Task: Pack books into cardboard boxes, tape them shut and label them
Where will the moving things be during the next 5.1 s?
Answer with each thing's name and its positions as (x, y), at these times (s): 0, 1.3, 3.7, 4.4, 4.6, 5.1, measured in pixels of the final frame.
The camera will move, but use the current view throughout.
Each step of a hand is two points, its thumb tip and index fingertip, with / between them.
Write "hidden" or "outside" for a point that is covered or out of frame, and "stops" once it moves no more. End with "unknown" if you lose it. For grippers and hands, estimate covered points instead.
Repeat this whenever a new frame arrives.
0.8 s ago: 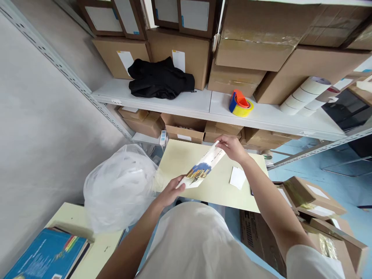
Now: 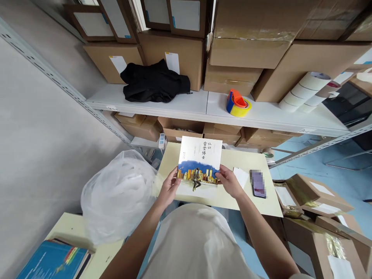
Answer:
white book with blue and yellow cityscape cover: (199, 167) (176, 158) stops
orange and blue tape dispenser: (238, 104) (238, 104) (241, 113) (223, 185) (225, 186) (227, 186)
left hand: (180, 178)/(179, 168) (162, 164)/(166, 160) (248, 122)/(240, 115) (224, 193)/(219, 184) (225, 194)/(220, 185) (227, 193)/(219, 184)
right hand: (214, 173)/(210, 167) (184, 161)/(184, 161) (252, 122)/(256, 114) (229, 192)/(234, 186) (230, 194)/(236, 187) (232, 192)/(238, 187)

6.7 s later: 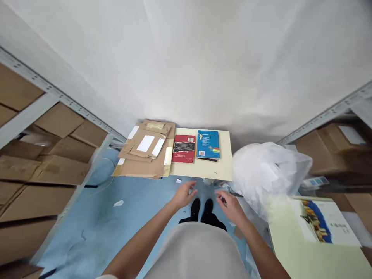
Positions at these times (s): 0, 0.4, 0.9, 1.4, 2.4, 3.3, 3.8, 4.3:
brown cardboard box with white labels: (152, 160) (152, 160) (148, 155) (143, 155) (143, 148) (157, 150) (268, 242) hidden
left hand: (197, 192)/(198, 184) (169, 187)/(165, 185) (138, 155)/(141, 158) (141, 149)/(142, 152) (137, 149)/(138, 150) (138, 139)/(146, 137) (237, 202)/(241, 192) (361, 277)/(356, 199)
right hand: (219, 199)/(214, 195) (193, 188)/(189, 185) (162, 169)/(168, 161) (162, 159)/(164, 158) (173, 155)/(181, 149) (209, 181)/(216, 175) outside unknown

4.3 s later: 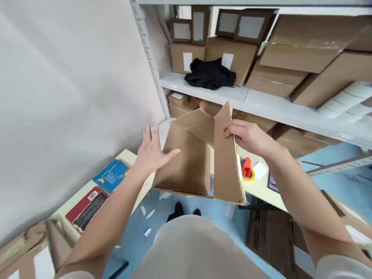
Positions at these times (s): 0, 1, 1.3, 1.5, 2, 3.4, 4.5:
brown cardboard box with white labels: (199, 155) (224, 126) (228, 124) (234, 126) (239, 126) (231, 123) (230, 130)
left hand: (179, 151)/(159, 127) (210, 113)/(210, 114) (208, 113)/(205, 114) (207, 118)/(201, 119) (207, 120)/(204, 123) (201, 123)/(198, 127) (195, 135)/(205, 135)
right hand: (234, 133)/(225, 141) (252, 158)/(263, 153) (254, 159)/(254, 160) (266, 152)/(265, 152) (264, 141)/(263, 140) (261, 146)/(258, 143) (250, 152)/(245, 143)

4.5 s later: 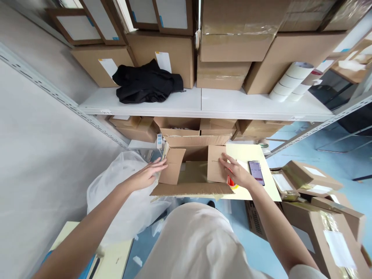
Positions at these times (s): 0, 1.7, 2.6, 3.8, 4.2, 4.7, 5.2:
orange and blue tape dispenser: (231, 181) (231, 181) hidden (231, 173) (231, 171) (227, 155) (219, 161)
brown cardboard box with white labels: (194, 167) (195, 163) (196, 173) (197, 172) (198, 171) (209, 176) (207, 176)
left hand: (155, 176)/(169, 167) (174, 157)/(173, 153) (174, 169)/(173, 165) (193, 189)/(187, 166) (194, 189)/(189, 166) (212, 192)/(206, 167) (204, 156)/(206, 159)
right hand: (226, 170)/(218, 160) (221, 154)/(218, 148) (221, 167)/(220, 160) (223, 183)/(224, 180) (234, 180)/(233, 180) (236, 150)/(238, 158) (226, 157)/(232, 162)

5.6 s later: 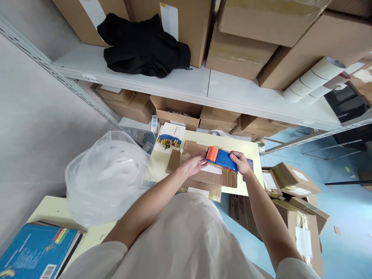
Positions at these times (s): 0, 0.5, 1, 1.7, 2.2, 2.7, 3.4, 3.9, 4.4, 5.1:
orange and blue tape dispenser: (222, 159) (220, 159) (228, 163) (240, 164) (255, 171) (248, 171) (247, 176) (232, 181) (233, 186) (233, 186)
brown cardboard box with white labels: (202, 170) (202, 170) (202, 170) (210, 169) (208, 167) (201, 163) (196, 164) (198, 168) (192, 170) (200, 164)
left hand: (205, 154)/(204, 154) (191, 150)/(189, 153) (181, 157)/(181, 159) (194, 184)/(192, 152) (187, 183)/(186, 152) (224, 193)/(224, 164) (227, 194)/(222, 173) (216, 180)/(214, 160) (168, 177)/(170, 169) (173, 148)/(177, 143)
right hand: (229, 155)/(233, 162) (228, 156)/(231, 162) (231, 160)/(237, 168) (235, 158)/(240, 166) (254, 170)/(257, 176) (242, 169)/(246, 175) (228, 173)/(231, 175) (229, 187)/(230, 183) (216, 192)/(220, 177) (229, 159)/(227, 159)

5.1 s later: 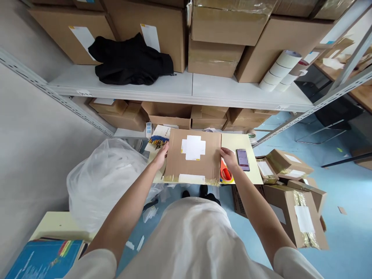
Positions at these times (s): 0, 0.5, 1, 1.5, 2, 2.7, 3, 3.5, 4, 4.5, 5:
white book with blue and yellow cityscape cover: (158, 139) (158, 139) (158, 139) (158, 139) (158, 139) (158, 139) (152, 137) (140, 134) (192, 144) (196, 159) (191, 158)
brown cardboard box with white labels: (193, 156) (193, 148) (193, 136) (193, 153) (194, 157) (196, 158) (196, 159) (195, 156) stops
left hand: (166, 144)/(171, 142) (170, 168)/(171, 158) (174, 145)/(170, 141) (159, 144)/(150, 133) (178, 174)/(166, 151) (157, 147)/(157, 149) unknown
right hand: (219, 149)/(218, 149) (208, 172)/(212, 159) unknown

